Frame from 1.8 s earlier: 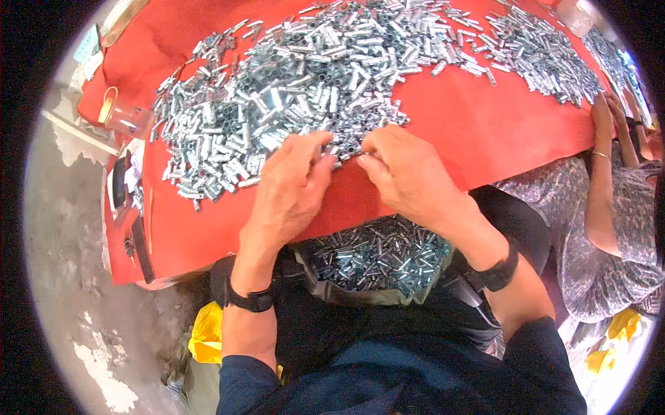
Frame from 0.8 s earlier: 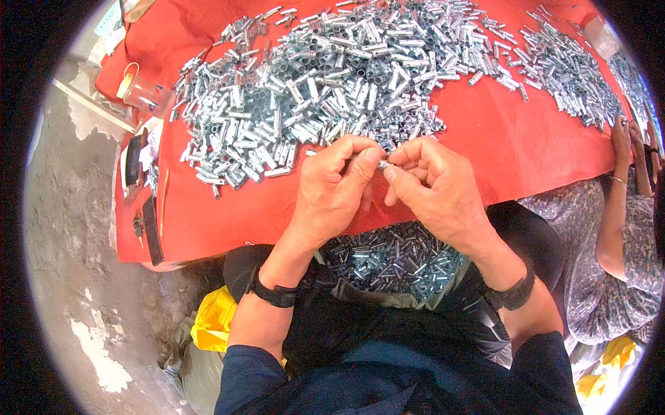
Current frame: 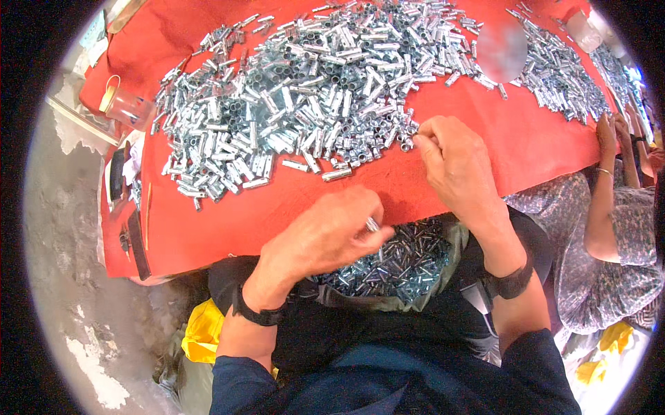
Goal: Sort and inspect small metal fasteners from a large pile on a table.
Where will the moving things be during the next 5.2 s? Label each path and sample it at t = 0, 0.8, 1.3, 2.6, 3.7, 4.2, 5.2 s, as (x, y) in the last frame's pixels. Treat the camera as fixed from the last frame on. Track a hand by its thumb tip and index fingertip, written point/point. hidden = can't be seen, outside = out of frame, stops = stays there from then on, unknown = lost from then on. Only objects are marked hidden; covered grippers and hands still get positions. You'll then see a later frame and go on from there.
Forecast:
silver metal sleeve: hidden hidden hidden (357, 171) (357, 196) (358, 194) hidden
small metal cone nut: hidden hidden hidden (364, 173) (361, 197) hidden hidden
left hand: (385, 238)/(375, 218) (333, 181)/(334, 173) (345, 181)/(347, 170) (353, 165)/(356, 168) (367, 199)/(345, 192) (371, 195)/(354, 176) (375, 240)/(368, 214)
right hand: (419, 138)/(428, 138) (365, 167)/(367, 158) (378, 164)/(381, 168) (373, 178)/(373, 174) (371, 84)/(385, 64) (320, 125)/(313, 115) (407, 142)/(412, 144)

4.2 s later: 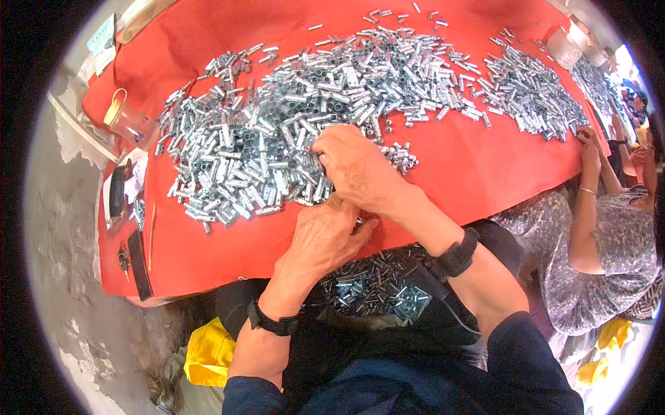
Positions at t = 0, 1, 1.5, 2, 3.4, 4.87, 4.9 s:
silver metal sleeve: hidden hidden hidden hidden (353, 197) (366, 209) (367, 209)
small metal cone nut: hidden hidden hidden hidden (360, 199) (372, 210) (373, 211)
left hand: (371, 221)/(355, 205) (376, 262)/(370, 239) (335, 183)/(344, 160) (341, 184)/(348, 169) (347, 191)/(353, 191) (360, 204)/(366, 204) (360, 204)/(366, 204)
right hand: (325, 158)/(319, 148) (404, 173)/(407, 175) (383, 184)/(387, 179) (380, 186)/(388, 179) (367, 207)/(369, 200) (375, 224)/(382, 211) (375, 224)/(381, 212)

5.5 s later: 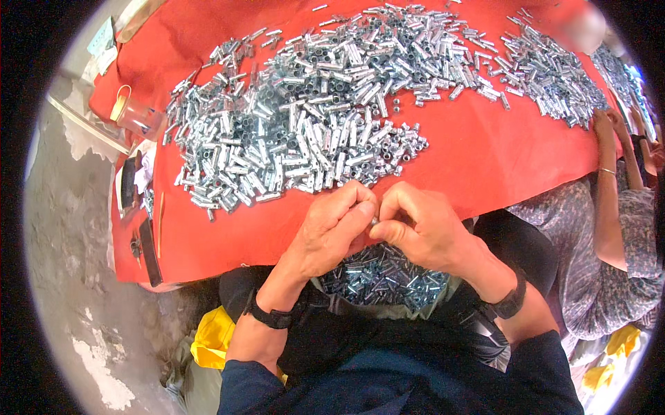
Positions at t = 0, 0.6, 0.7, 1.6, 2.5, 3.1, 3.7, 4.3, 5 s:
silver metal sleeve: hidden hidden hidden hidden hidden (373, 183) (373, 187) (393, 246) hidden
small metal cone nut: hidden hidden hidden hidden hidden (388, 178) (384, 186) (397, 247) hidden
left hand: (368, 202)/(370, 213) (379, 156)/(381, 141) (374, 142)/(379, 127) (345, 176)/(349, 161) (363, 204)/(367, 194) (366, 191)/(366, 179) (365, 195)/(371, 178) (397, 247)/(386, 236) (358, 165)/(353, 153)
right hand: (377, 227)/(390, 216) (434, 144)/(432, 132) (428, 146)/(427, 135) (363, 138)/(368, 130) (394, 177)/(395, 168) (397, 181)/(395, 174) (392, 188)/(394, 184) (411, 166)/(415, 171) (403, 173)/(406, 165)

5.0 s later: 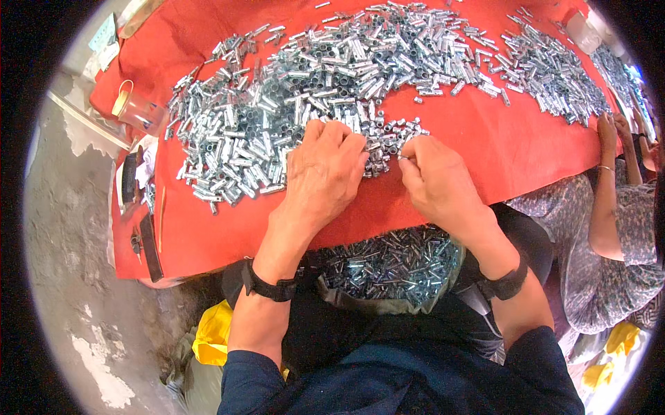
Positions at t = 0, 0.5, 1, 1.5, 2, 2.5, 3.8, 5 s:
silver metal sleeve: hidden (354, 157) (370, 168) (369, 192) hidden hidden hidden hidden
small metal cone nut: (401, 157) (385, 167) (379, 170) (378, 198) hidden hidden hidden hidden
small metal cone nut: hidden hidden hidden hidden hidden hidden (404, 144) (386, 170)
left hand: (362, 157)/(358, 145) (364, 169)/(359, 148) (363, 162)/(363, 162) (390, 208)/(377, 193) (401, 185)/(396, 167) (377, 152)/(385, 145) (358, 176)/(363, 160) (372, 177)/(375, 164)
right hand: (406, 166)/(409, 158) (388, 174)/(390, 170) (386, 176)/(386, 170) (388, 194)/(393, 197) (421, 150)/(423, 141) (395, 158)/(393, 150) (410, 144)/(418, 142) (394, 171)/(395, 171)

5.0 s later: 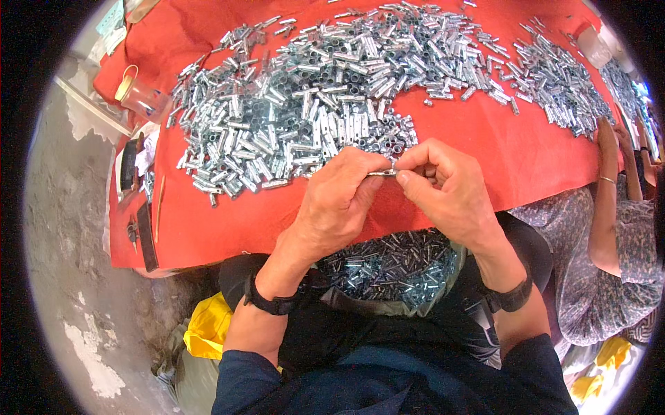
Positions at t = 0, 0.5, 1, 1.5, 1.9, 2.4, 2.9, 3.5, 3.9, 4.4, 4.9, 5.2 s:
silver metal sleeve: (380, 173) (389, 203) (387, 224) hidden hidden hidden hidden hidden hidden hidden hidden hidden
small metal cone nut: (395, 172) (398, 207) (397, 230) hidden hidden hidden hidden hidden hidden hidden hidden hidden
silver metal sleeve: hidden hidden hidden hidden (356, 156) (378, 172) (383, 173) (383, 194) hidden hidden hidden hidden
small metal cone nut: hidden hidden hidden (393, 168) (389, 166) (397, 168) (393, 172) (389, 196) hidden hidden hidden hidden
small metal cone nut: hidden hidden hidden hidden hidden hidden hidden hidden hidden (401, 165) (385, 159) (386, 159)
left hand: (380, 178)/(384, 165) (401, 217)/(382, 195) (378, 198)/(363, 181) (363, 170)/(361, 158) (363, 166)/(371, 138) (372, 178)/(376, 164) (373, 181)/(383, 164) (393, 206)/(382, 190) (402, 231)/(394, 218) (357, 172)/(350, 157) (375, 168)/(366, 156) (367, 168)/(361, 155)
right hand: (403, 174)/(404, 173) (399, 191)/(402, 200) (413, 163)/(415, 158) (401, 175)/(401, 165) (395, 171)/(396, 164) (404, 172)/(400, 163) (401, 174)/(400, 170) (399, 192)/(402, 192) (416, 163)/(424, 164) (401, 169)/(413, 166) (389, 162)/(395, 163) (394, 163)/(392, 159)

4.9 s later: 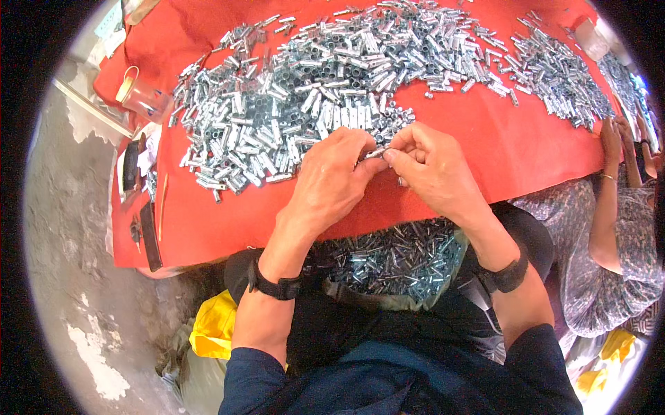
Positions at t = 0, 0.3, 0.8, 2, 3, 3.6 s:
silver metal sleeve: (374, 154) (368, 153) (371, 156) (388, 197) hidden hidden
small metal cone nut: (387, 151) (387, 151) (395, 149) (397, 202) hidden hidden
left hand: (377, 161)/(368, 150) (369, 161)/(363, 148) (376, 167)/(371, 151) (398, 207)/(386, 187) (416, 230)/(397, 214) (398, 294)/(379, 269)
right hand: (391, 155)/(396, 156) (395, 155)/(393, 151) (403, 158)/(395, 148) (396, 185)/(399, 187) outside/(421, 382) unknown

